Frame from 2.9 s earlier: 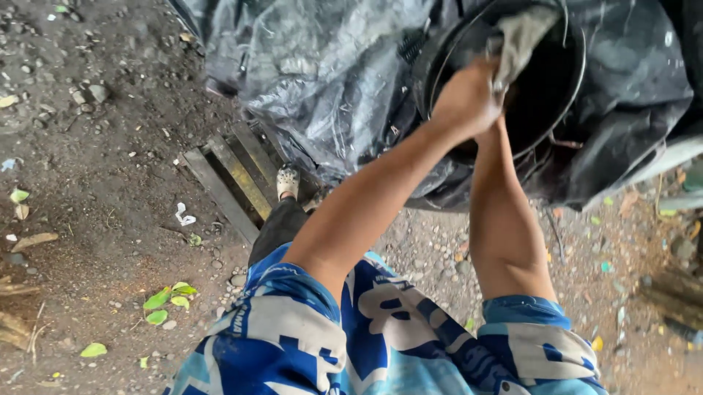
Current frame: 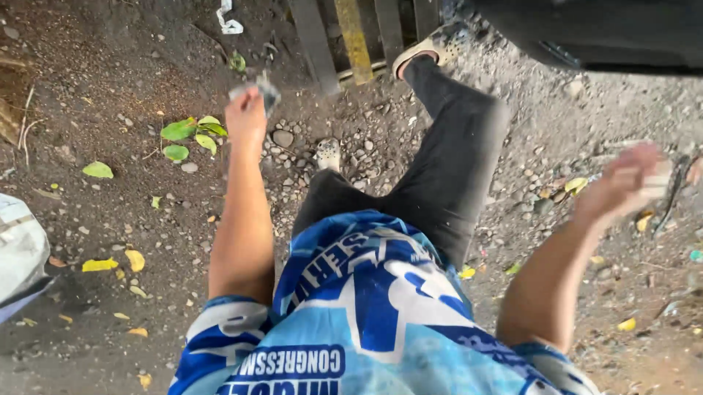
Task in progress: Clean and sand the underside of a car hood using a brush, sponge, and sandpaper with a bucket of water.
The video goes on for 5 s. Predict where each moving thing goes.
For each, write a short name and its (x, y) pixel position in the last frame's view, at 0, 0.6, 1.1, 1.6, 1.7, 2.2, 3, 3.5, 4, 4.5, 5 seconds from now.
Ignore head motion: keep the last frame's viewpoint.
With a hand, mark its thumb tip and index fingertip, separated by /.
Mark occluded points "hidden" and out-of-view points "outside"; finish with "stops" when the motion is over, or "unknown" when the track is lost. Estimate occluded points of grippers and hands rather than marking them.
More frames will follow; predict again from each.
small folded gray sandpaper: (259, 93) (248, 185) (342, 182) (403, 230) (410, 223) (426, 139) outside outside outside outside hidden
left hand: (258, 96)/(261, 95) (253, 185)/(253, 182) (343, 187)/(344, 180) (394, 246)/(400, 233) (404, 233)/(408, 225) (414, 140)/(420, 109) outside outside outside unknown
right hand: (659, 168)/(657, 144) (447, 262)/(445, 259) (417, 320)/(414, 320) (423, 250)/(417, 241) (429, 238)/(422, 226) (438, 153)/(435, 146) outside outside outside outside unknown

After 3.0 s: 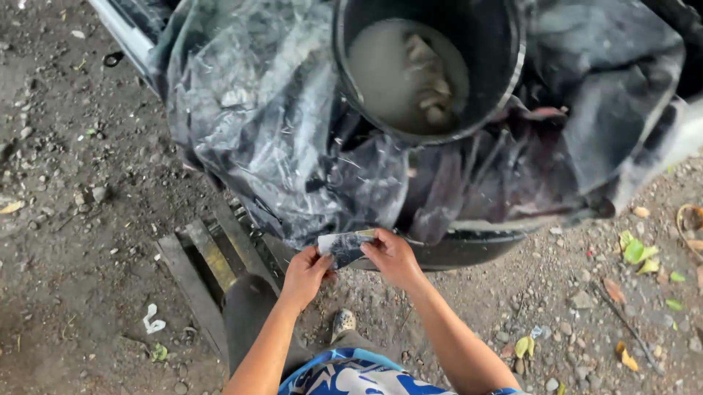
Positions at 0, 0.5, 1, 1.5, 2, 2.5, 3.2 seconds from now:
small folded gray sandpaper: (346, 247) (319, 192) (369, 118) (445, 100) (430, 24) (418, 97) (412, 19)
left hand: (329, 254)/(334, 252) (300, 187)/(300, 199) (338, 84)/(339, 79) outside (345, 37)/outside (321, 8)/outside (381, 54)/(409, 55)
right hand: (363, 247)/(360, 239) (329, 205)/(333, 196) (377, 136)/(388, 140) (449, 114)/(476, 84) (424, 53)/(443, 7) (414, 112)/(416, 91) outside

